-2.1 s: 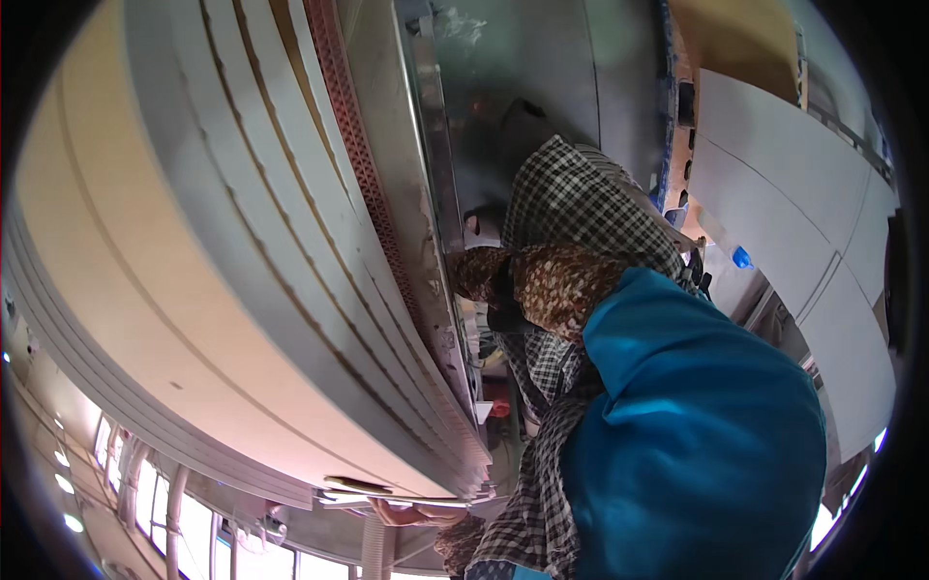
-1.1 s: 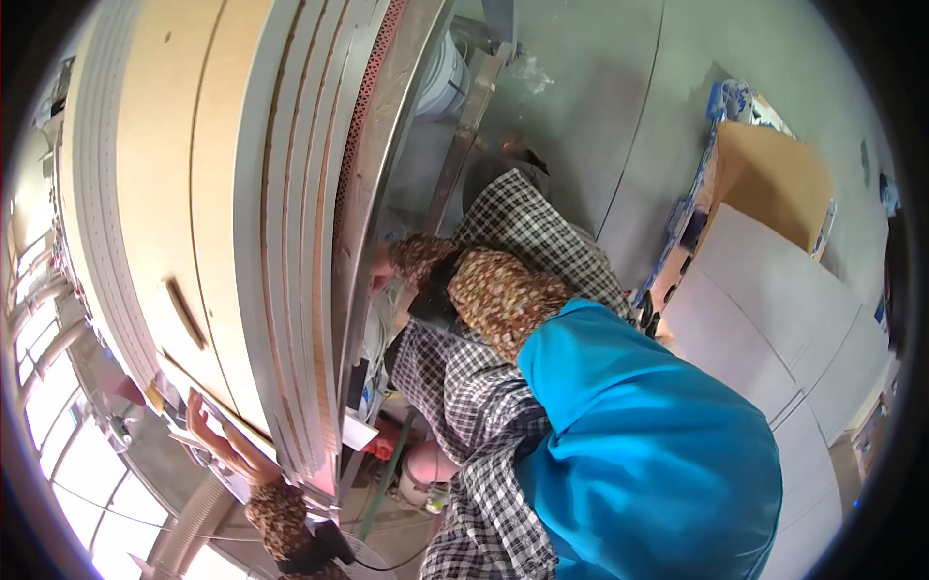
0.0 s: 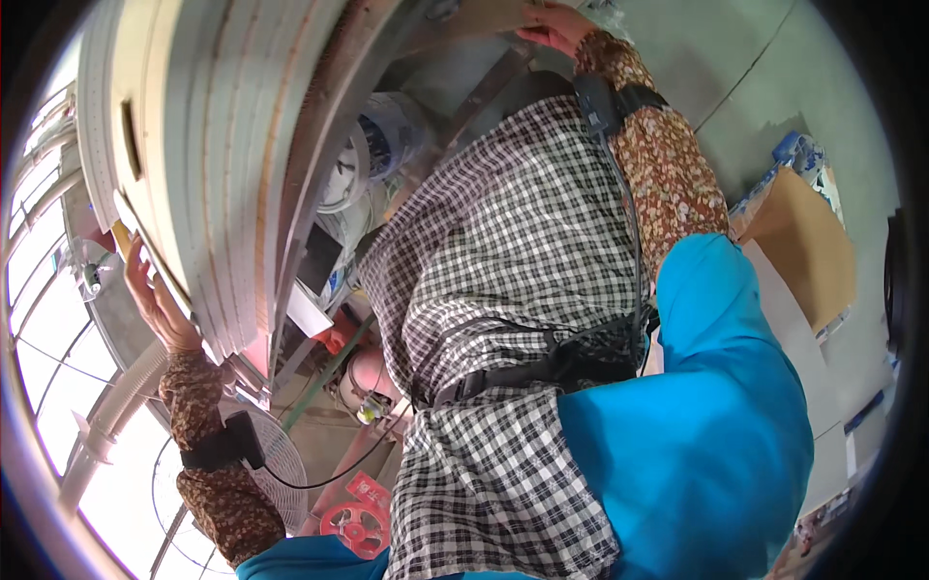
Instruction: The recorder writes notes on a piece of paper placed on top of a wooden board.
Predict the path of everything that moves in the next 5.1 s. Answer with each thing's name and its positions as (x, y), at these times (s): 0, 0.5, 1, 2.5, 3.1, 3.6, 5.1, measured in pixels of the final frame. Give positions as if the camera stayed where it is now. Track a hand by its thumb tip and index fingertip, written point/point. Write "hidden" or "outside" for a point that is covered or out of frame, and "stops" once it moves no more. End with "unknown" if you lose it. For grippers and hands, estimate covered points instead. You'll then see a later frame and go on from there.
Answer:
left hand: (151, 273)/(136, 239) (150, 281)/(138, 245) (150, 273)/(139, 235) (247, 304)/(194, 281) (226, 324)/(202, 302) (229, 334)/(208, 310) (385, 300)/(361, 284)
right hand: (517, 3)/(504, 3) (529, 0)/(520, 2) (524, 25)/(522, 28) (504, 91)/(507, 81) (515, 102)/(511, 84) (515, 104)/(508, 86) (356, 63)/(364, 53)

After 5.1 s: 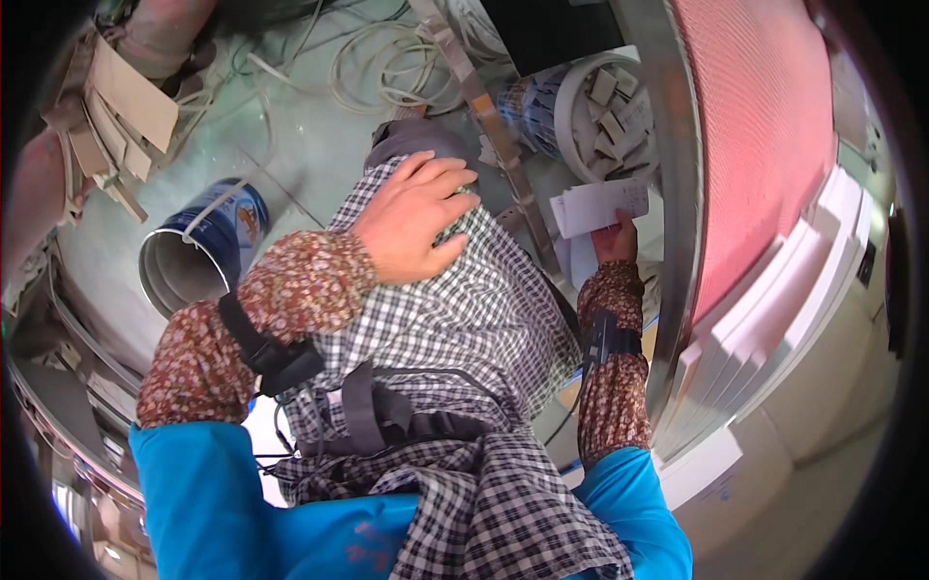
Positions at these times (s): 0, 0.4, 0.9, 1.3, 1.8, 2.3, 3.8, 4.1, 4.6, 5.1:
white paper slips: (598, 206) (613, 173) (649, 200) (648, 201) (658, 201) (612, 174) (591, 130) stops
white square board: (565, 339) (565, 339) (565, 339) (565, 339) (565, 339) (565, 339) outside outside outside outside
left hand: (456, 240)/(476, 196) (438, 240)/(457, 210) (444, 246)/(463, 215) (448, 247)/(465, 214) (449, 245)/(467, 216) (455, 247)/(469, 216) outside (497, 61)/(501, 44) (496, 14)/(467, 58) (525, 9)/(520, 26)
right hand: (617, 209)/(612, 202) (624, 162)/(626, 162) (651, 188)/(655, 183) (655, 196)/(655, 189) (665, 210)/(656, 207) (648, 192)/(653, 192) (708, 170)/(766, 87) (706, 166)/(765, 84) (708, 180)/(771, 97) (715, 188)/(777, 102)

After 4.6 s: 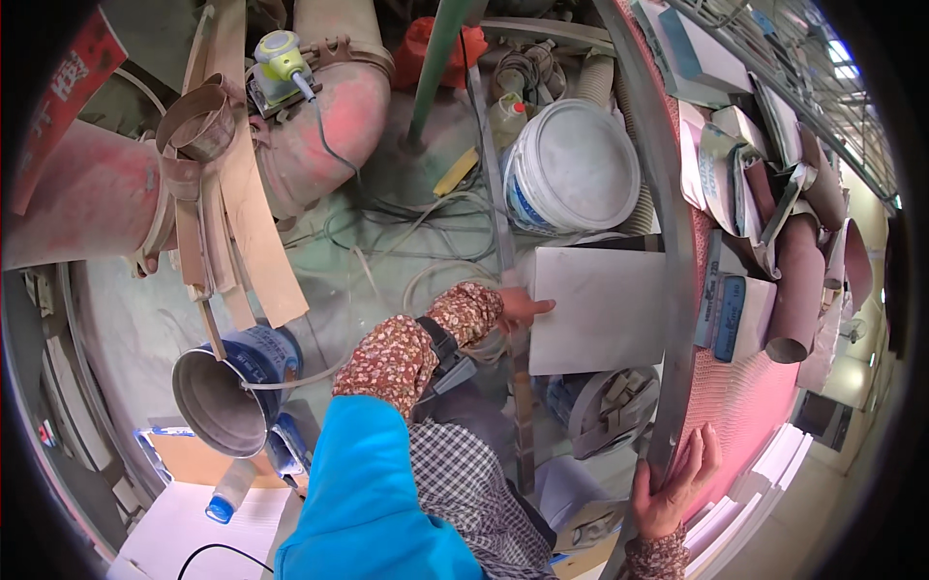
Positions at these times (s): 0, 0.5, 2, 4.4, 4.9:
white square board: (598, 309) (614, 311) (632, 555) stops
round white bucket lid: (584, 164) (584, 164) (588, 159) (589, 314) (589, 314)
green and white printed bag: hidden hidden hidden (538, 167) (567, 144)
left hand: (554, 308)/(522, 332) (575, 310)/(567, 318) (562, 170)/(544, 152) (576, 165)/(572, 151) (544, 146)/(553, 121)
right hand: (649, 470)/(699, 430) (652, 474)/(701, 433) (652, 477)/(703, 435) (629, 479)/(679, 445) (638, 460)/(683, 423)

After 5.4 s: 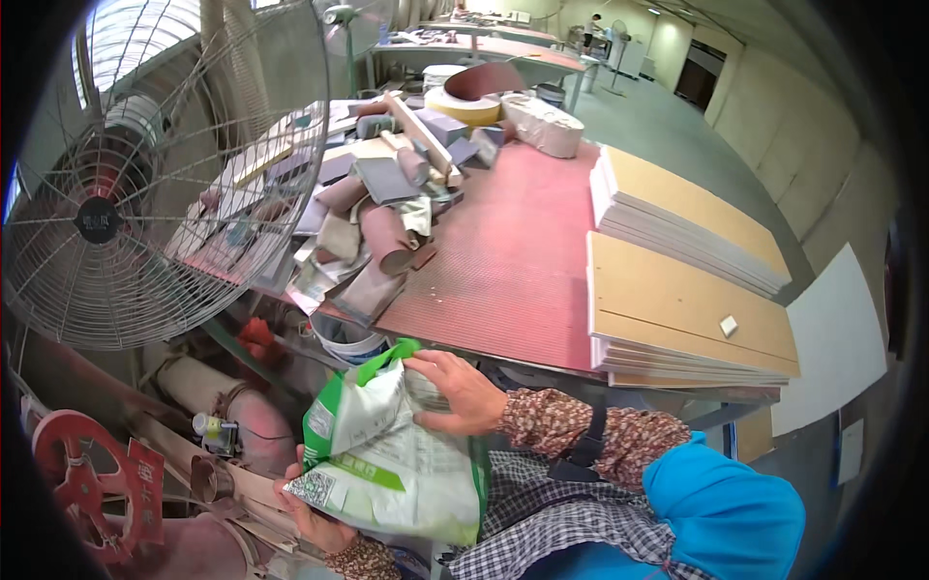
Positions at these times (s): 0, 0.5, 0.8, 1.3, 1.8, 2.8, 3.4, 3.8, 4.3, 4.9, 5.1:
green and white printed bag: (395, 452) (461, 473) (506, 475) (517, 500) (510, 497) (540, 489) stops
left hand: (286, 489)/(294, 467) (361, 454)/(361, 438) (465, 504)/(451, 471) (488, 519)/(490, 499) (488, 530)/(493, 501) (533, 523)/(524, 517) (537, 544)/(531, 527) (546, 541)/(532, 529) (550, 540)/(533, 527) (527, 536)/(516, 516) (530, 540)/(521, 517)
right hand: (424, 416)/(410, 360) (509, 477)/(498, 460) (511, 540)/(493, 522) (544, 541)/(535, 527) (539, 533)/(530, 524) (529, 511)/(512, 512) (524, 531)/(506, 527) (540, 507)/(522, 500) (545, 514)/(527, 504) (538, 516)/(521, 501) (530, 519)/(513, 502)

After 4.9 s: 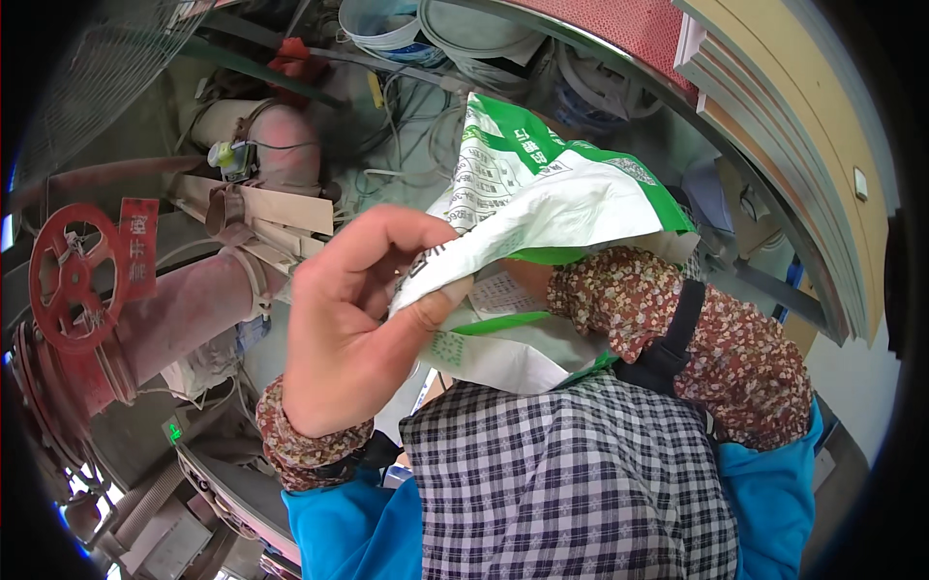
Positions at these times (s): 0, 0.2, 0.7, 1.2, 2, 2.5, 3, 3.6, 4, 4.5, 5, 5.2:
green and white printed bag: (540, 225) (535, 225) (539, 208) (518, 201) (510, 212) (518, 216) (504, 200) (468, 237) (438, 253) (462, 210) (377, 161) (343, 102)
black pen: hidden hidden hidden hidden hidden hidden hidden (657, 186) (626, 202) (563, 149) (458, 57) (482, 9)
left hand: (460, 296)/(452, 247) (452, 305)/(448, 249) (477, 306)/(485, 261) (428, 272)/(412, 230) (460, 294)/(442, 246) (480, 321)/(477, 269) (437, 279)/(440, 235) (416, 213)/(433, 200) (353, 203)/(389, 195) (563, 294)/(520, 188) (376, 152)/(372, 141) (334, 97)/(348, 92)
right hand: (525, 271)/(509, 235) (513, 270)/(499, 233) (502, 270)/(489, 229) (500, 250)/(487, 205) (509, 249)/(501, 195) (525, 254)/(515, 205) (481, 228)/(471, 194) (687, 164)/(645, 127) (617, 219)/(613, 184) (517, 187)/(508, 182) (454, 59)/(456, 31) (485, 16)/outside

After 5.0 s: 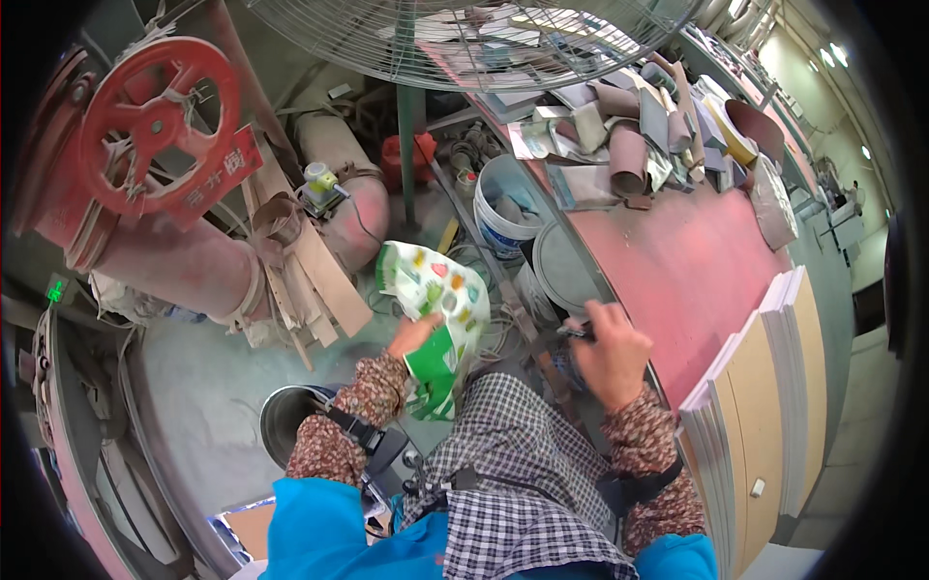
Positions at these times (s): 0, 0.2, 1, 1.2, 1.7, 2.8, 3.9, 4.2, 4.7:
green and white printed bag: (436, 319) (441, 245) hidden hidden hidden hidden hidden hidden hidden
black pen: (578, 329) (605, 296) (625, 315) (622, 317) (634, 319) hidden (599, 411) hidden hidden
left hand: (443, 314)/(442, 299) (440, 237)/(448, 240) (475, 181)/(481, 188) (483, 179)/(488, 186) (530, 183)/(532, 189) (526, 217)/(525, 219) (514, 363)/(515, 357) (514, 387)/(509, 382) (543, 406)/(538, 402)
right hand: (575, 328)/(590, 313) (601, 300)/(616, 268) (586, 310)/(601, 278) (587, 307)/(600, 281) (587, 300)/(601, 278) (572, 303)/(591, 275) (597, 405)/(599, 406) (583, 373)/(592, 377) (573, 383)/(578, 388)

